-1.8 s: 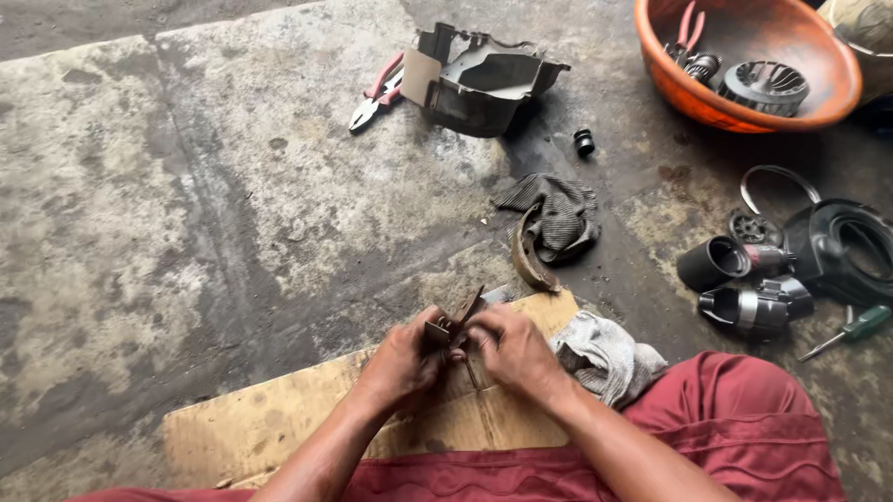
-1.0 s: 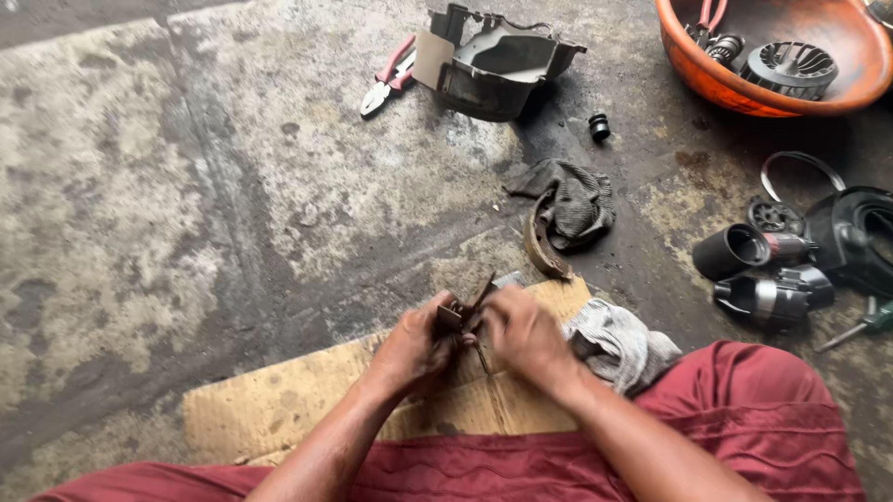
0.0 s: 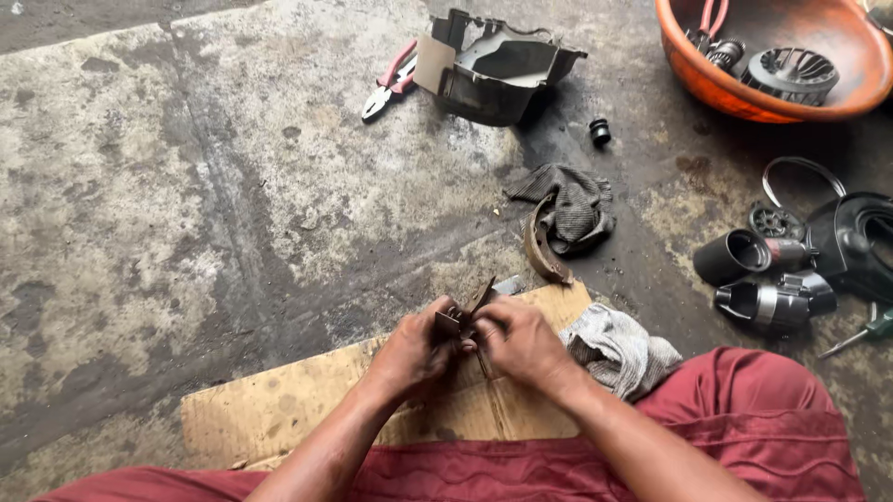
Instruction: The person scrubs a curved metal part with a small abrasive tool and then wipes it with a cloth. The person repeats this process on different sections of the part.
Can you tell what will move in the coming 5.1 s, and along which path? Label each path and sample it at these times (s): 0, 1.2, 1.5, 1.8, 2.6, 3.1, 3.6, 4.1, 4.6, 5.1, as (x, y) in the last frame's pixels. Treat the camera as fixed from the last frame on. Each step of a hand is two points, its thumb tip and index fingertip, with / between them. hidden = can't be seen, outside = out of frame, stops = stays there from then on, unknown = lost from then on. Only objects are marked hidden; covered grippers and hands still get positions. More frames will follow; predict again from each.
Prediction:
curved rusty brake shoe: (465, 318) (465, 310) (467, 313) (466, 316) (472, 315) (449, 307) (453, 306) (458, 314) stops
flat grey abrasive strip: (507, 286) (507, 286) (507, 286) (507, 286) (507, 286) (494, 292) (489, 287) (478, 308) (486, 296) (477, 288)
left hand: (458, 335)/(460, 316) (464, 336)/(458, 314) (460, 334)/(463, 314) (459, 330)/(465, 318) (455, 332)/(463, 303) (439, 322)/(441, 304) (442, 321)/(440, 305) (472, 331)/(459, 321) (475, 333)/(465, 320) (475, 339)/(463, 326)
right hand: (488, 316)/(484, 314) (497, 311)/(488, 313) (489, 311)/(483, 307) (489, 310)/(486, 306) (522, 325)/(517, 318) (504, 283)/(507, 272) (496, 292)/(512, 275) (482, 307)/(479, 304) (482, 298)/(482, 300) (483, 290)/(488, 294)

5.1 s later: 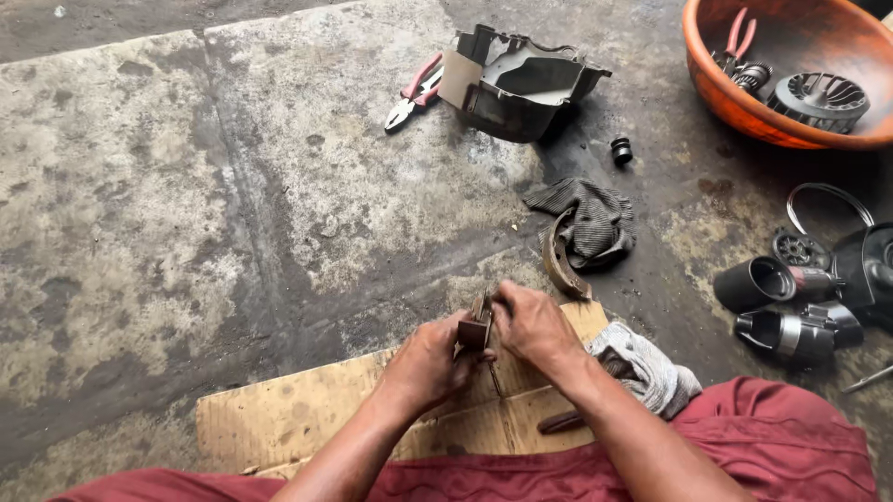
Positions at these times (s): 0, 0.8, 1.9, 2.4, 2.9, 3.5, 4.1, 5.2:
curved rusty brake shoe: (477, 329) (476, 332) (468, 326) (468, 324) (464, 320) (461, 322) (470, 334) (490, 304)
flat grey abrasive strip: (498, 307) (529, 297) (499, 308) (494, 310) (503, 295) (490, 305) (558, 283) (512, 246)
left hand: (491, 356)/(480, 342) (460, 353)/(470, 334) (464, 344)/(456, 321) (460, 344)/(449, 323) (443, 327)/(443, 309) (451, 335)/(440, 317) (436, 338)/(392, 358) (466, 336)/(448, 319)
right hand: (500, 306)/(505, 311) (526, 306)/(523, 300) (512, 300)/(509, 296) (511, 303)/(505, 306) (518, 287)/(518, 289) (497, 304)/(500, 306) (548, 290)/(543, 290) (502, 259)/(511, 242)

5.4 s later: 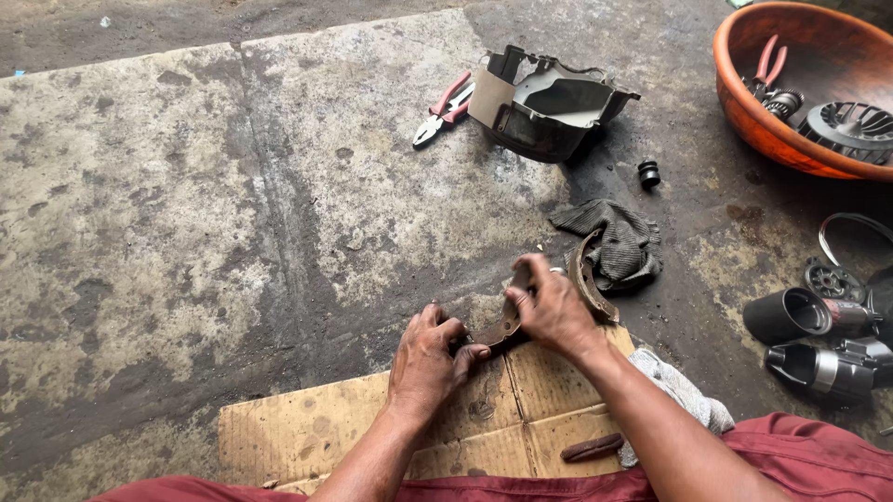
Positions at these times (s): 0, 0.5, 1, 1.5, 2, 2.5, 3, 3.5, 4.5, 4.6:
curved rusty brake shoe: (508, 332) (510, 321) (512, 326) (509, 330) (503, 324) (497, 326) (494, 326) (493, 327) (464, 334) (474, 337)
flat grey abrasive strip: (525, 276) (531, 265) (533, 276) (532, 282) (529, 279) (524, 294) (524, 302) (519, 304) (515, 347) (528, 327)
left hand: (488, 354)/(466, 336) (484, 353)/(463, 336) (491, 354)/(462, 339) (487, 353)/(460, 341) (487, 352)/(459, 341) (484, 349)/(456, 339) (479, 353)/(459, 335) (486, 352)/(458, 336) (428, 303)/(420, 282) (443, 316)/(429, 280)
right hand: (517, 282)/(522, 265) (507, 282)/(521, 269) (513, 293)/(524, 287) (508, 299)/(517, 293) (512, 293)/(513, 301) (495, 308)/(499, 318) (509, 317)/(503, 328) (499, 323)/(501, 323) (520, 331)/(508, 343) (533, 313)/(521, 324)

